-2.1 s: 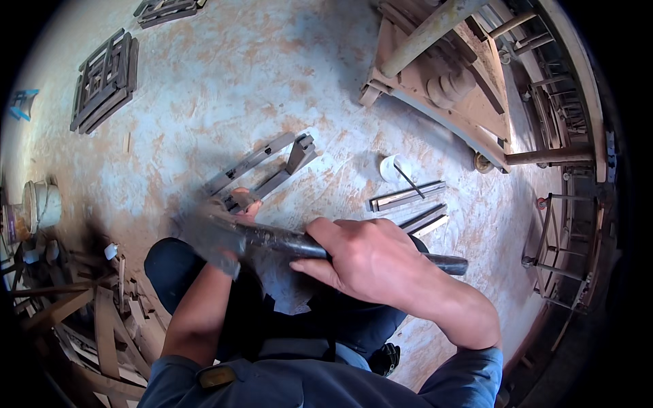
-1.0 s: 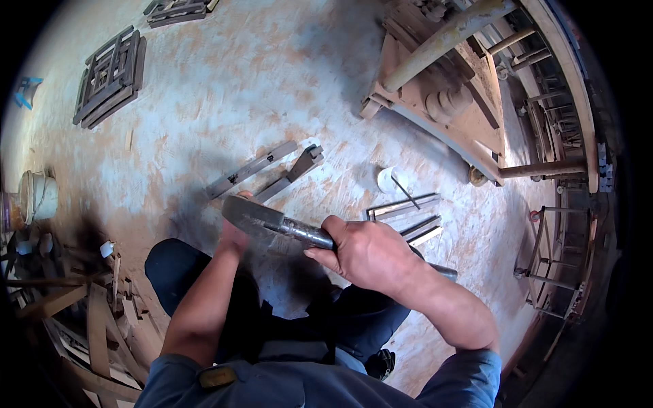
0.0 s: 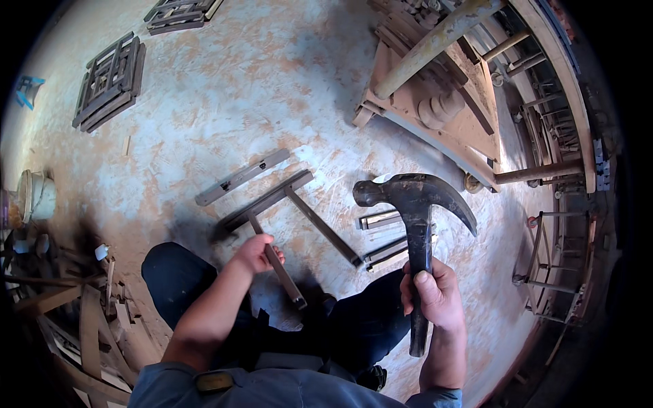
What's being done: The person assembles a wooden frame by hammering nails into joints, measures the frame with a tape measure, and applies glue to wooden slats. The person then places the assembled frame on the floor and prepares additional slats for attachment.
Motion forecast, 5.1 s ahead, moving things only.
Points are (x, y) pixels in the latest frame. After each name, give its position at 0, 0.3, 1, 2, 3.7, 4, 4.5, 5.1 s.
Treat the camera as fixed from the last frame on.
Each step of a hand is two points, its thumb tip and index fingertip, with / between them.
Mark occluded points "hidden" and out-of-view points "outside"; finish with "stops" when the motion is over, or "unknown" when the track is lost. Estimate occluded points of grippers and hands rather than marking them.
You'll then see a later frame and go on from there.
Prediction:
claw hammer with black handle: (419, 245) (428, 224) (400, 202) (402, 200) (309, 127) (344, 102) (330, 141) (339, 145)
wooden frame with curved rail and two crossbars: (281, 219) (276, 200) (208, 115) (212, 119) (215, 135) (217, 139) (221, 144) (225, 141)
left hand: (273, 234)/(274, 241) (274, 231)/(271, 235) (200, 146)/(194, 150) (211, 152)/(204, 154) (211, 163)/(208, 167) (210, 167)/(207, 169) (214, 165)/(213, 169) (213, 160)/(212, 161)
right hand: (418, 273)/(405, 273) (428, 244)/(413, 249) (404, 197)/(388, 211) (407, 197)/(388, 210) (315, 148)/(331, 147) (326, 133)/(339, 133) (327, 159)/(341, 165) (337, 163)/(347, 173)

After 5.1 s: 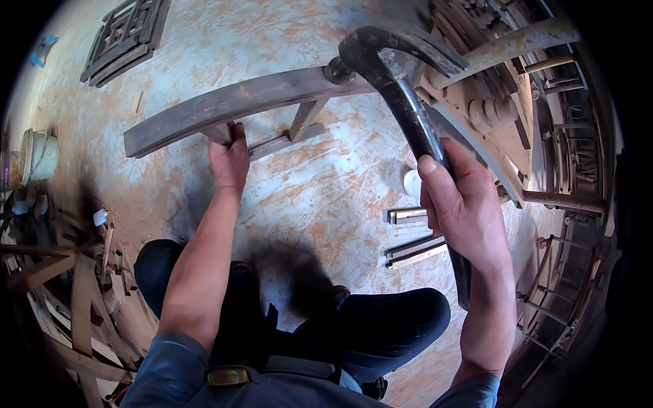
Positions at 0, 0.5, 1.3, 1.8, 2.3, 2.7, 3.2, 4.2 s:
claw hammer with black handle: (420, 138) (436, 140) (391, 133) (385, 131) (299, 232) (236, 195) (242, 193) (244, 190)
wooden frame with curved rail and two crossbars: (255, 105) (254, 113) (255, 111) (255, 103) (266, 101) (275, 96) (278, 100) (281, 99)
left hand: (238, 127)/(237, 127) (236, 132)/(234, 134) (238, 136)/(233, 135) (199, 139)/(187, 89) (206, 134)/(190, 105) (209, 136)/(185, 107) stops
right hand: (420, 160)/(420, 173) (429, 166)/(430, 163) (391, 160)/(413, 175) (386, 155)/(407, 167) (307, 249)/(321, 240) (238, 203)/(243, 194) (247, 202)/(251, 194) (253, 202)/(256, 190)

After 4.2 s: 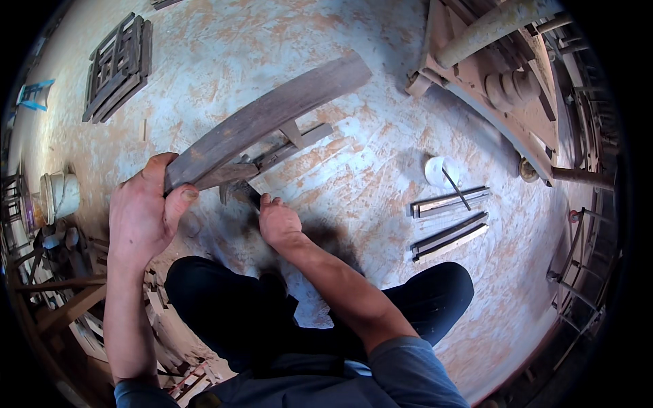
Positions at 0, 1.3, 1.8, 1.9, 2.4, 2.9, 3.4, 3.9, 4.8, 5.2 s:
claw hammer with black handle: (258, 202) (268, 229) (374, 241) (353, 215) (306, 197) (293, 199) (367, 170) (395, 145) (282, 196) (251, 204)
wooden frame with curved rail and two crossbars: (260, 124) (258, 129) (221, 152) (226, 148) (228, 144) (224, 155) (235, 146) (237, 140) (229, 146) (226, 149)
left hand: (196, 187)/(171, 158) (196, 189)/(175, 160) (165, 161)/(165, 149) (168, 160)/(168, 150) (171, 158)/(171, 142) (171, 160)/(172, 149) (175, 160)/(177, 156) (174, 156)/(173, 150) (156, 158)/(161, 158) (160, 158)/(159, 150)
right hand: (268, 213)/(270, 200) (270, 243)/(280, 232) (355, 307)/(362, 241) (329, 277)/(350, 224) (303, 241)/(342, 209) (300, 234)/(331, 205) (376, 204)/(406, 189) (397, 180)/(426, 169) (274, 248)/(317, 205) (242, 242)/(291, 208)

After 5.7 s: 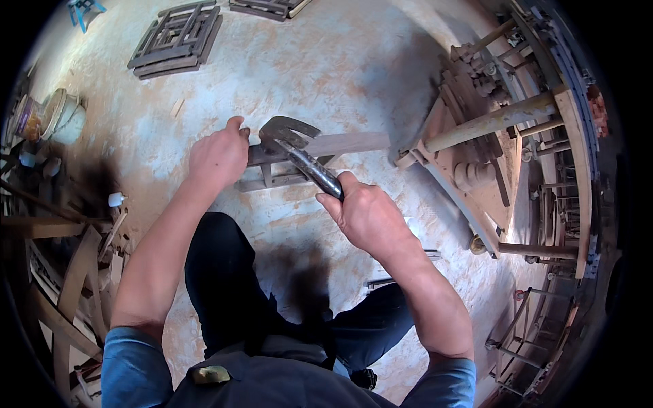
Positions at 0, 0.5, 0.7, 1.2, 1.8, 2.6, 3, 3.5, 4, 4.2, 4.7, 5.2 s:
claw hammer with black handle: (326, 182) (386, 182) (423, 174) (403, 179) (396, 180) (339, 175) (341, 176) (400, 181) (342, 180) (349, 178) (402, 177) (346, 182)
wooden frame with curved rail and two crossbars: (296, 153) (304, 147) (305, 147) (311, 149) (308, 147) (301, 150) (297, 150) (302, 147) (300, 151) stops
left hand: (242, 131)/(234, 122) (261, 124)/(248, 131) (257, 123)/(244, 129) (263, 124)/(251, 129) (262, 121)/(250, 129) (245, 121)/(234, 131) (246, 121)/(235, 128) (248, 122)/(236, 132) (248, 122)/(235, 132) (252, 123)/(239, 134) stops
right hand: (325, 198)/(348, 195) (385, 194)/(398, 198) (403, 184)/(413, 188) (398, 191)/(411, 192) (390, 190)/(404, 198) (336, 190)/(361, 190) (344, 192)/(365, 191) (397, 193)/(410, 199) (340, 195)/(361, 193) (350, 193)/(372, 191) (394, 191)/(408, 195) (347, 197)/(369, 195)

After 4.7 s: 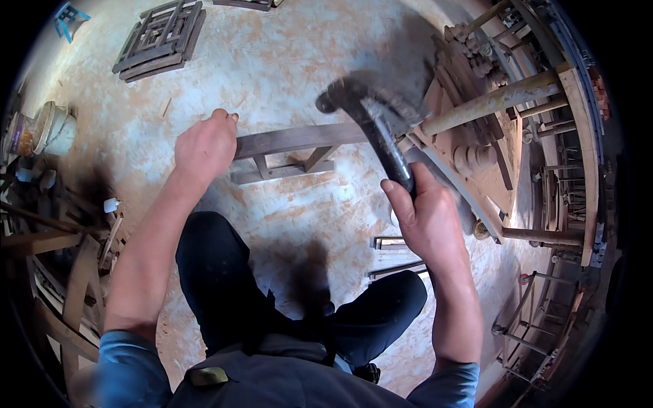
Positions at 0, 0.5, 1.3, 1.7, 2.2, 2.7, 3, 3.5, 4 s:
claw hammer with black handle: (396, 168) (334, 175) (394, 174) (402, 175) (399, 175) (326, 175) (328, 175) (347, 225) (326, 259)
wooden frame with curved rail and two crossbars: (291, 143) (288, 146) (294, 142) (296, 143) (298, 144) (297, 147) (297, 145) (301, 136) (301, 129)
left hand: (232, 117)/(222, 129) (234, 117)/(224, 126) (235, 117)/(224, 128) (237, 117)/(226, 128) (239, 120)/(228, 132) (239, 117)/(228, 129) (237, 118)/(227, 127) (244, 106)/(231, 112) (240, 146)/(233, 125)
right hand: (387, 184)/(403, 187) (336, 192)/(360, 188) (390, 189)/(406, 196) (396, 188)/(411, 195) (392, 191)/(408, 197) (325, 194)/(350, 192) (325, 193)/(350, 192) (332, 233)/(351, 227) (313, 261)/(322, 254)

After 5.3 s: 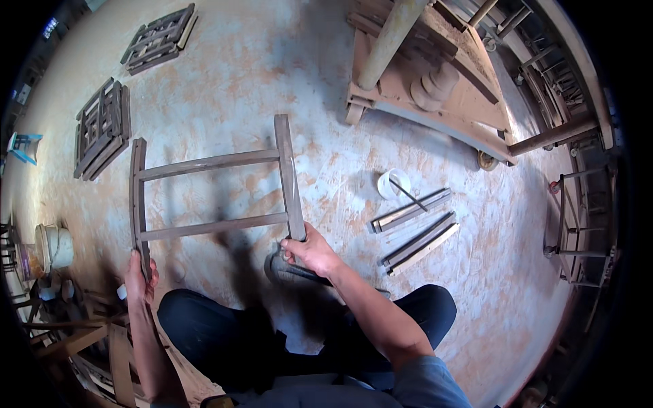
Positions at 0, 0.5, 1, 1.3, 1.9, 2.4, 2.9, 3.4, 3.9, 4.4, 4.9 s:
wooden frame with curved rail and two crossbars: (204, 196) (183, 183) (189, 181) (198, 176) (205, 177) (199, 183) (183, 187) (197, 175) (238, 204) (239, 210) (232, 225)
short wooden rail with mortise holes: (290, 178) (289, 146) (294, 143) (303, 143) (304, 155) (309, 153) (307, 144) (304, 149) (303, 202) (299, 222) (277, 249)
left hand: (133, 249)/(145, 254) (116, 257)/(134, 263) (120, 256)/(138, 261) (128, 251)/(142, 254) (127, 252)/(139, 249) (125, 258)/(135, 258) (123, 261)/(138, 258) (128, 246)/(139, 249) (168, 224)/(172, 231) (164, 233)/(182, 232) (234, 242)/(235, 245)
right hand: (283, 239)/(286, 231) (283, 233)/(287, 215) (289, 229)/(292, 212) (302, 227)/(306, 215) (298, 230)/(304, 222) (293, 231)/(297, 224) (288, 226)/(295, 208) (289, 225)/(295, 216) (291, 246)/(297, 253) (284, 262)/(285, 272) (276, 292)/(280, 280)

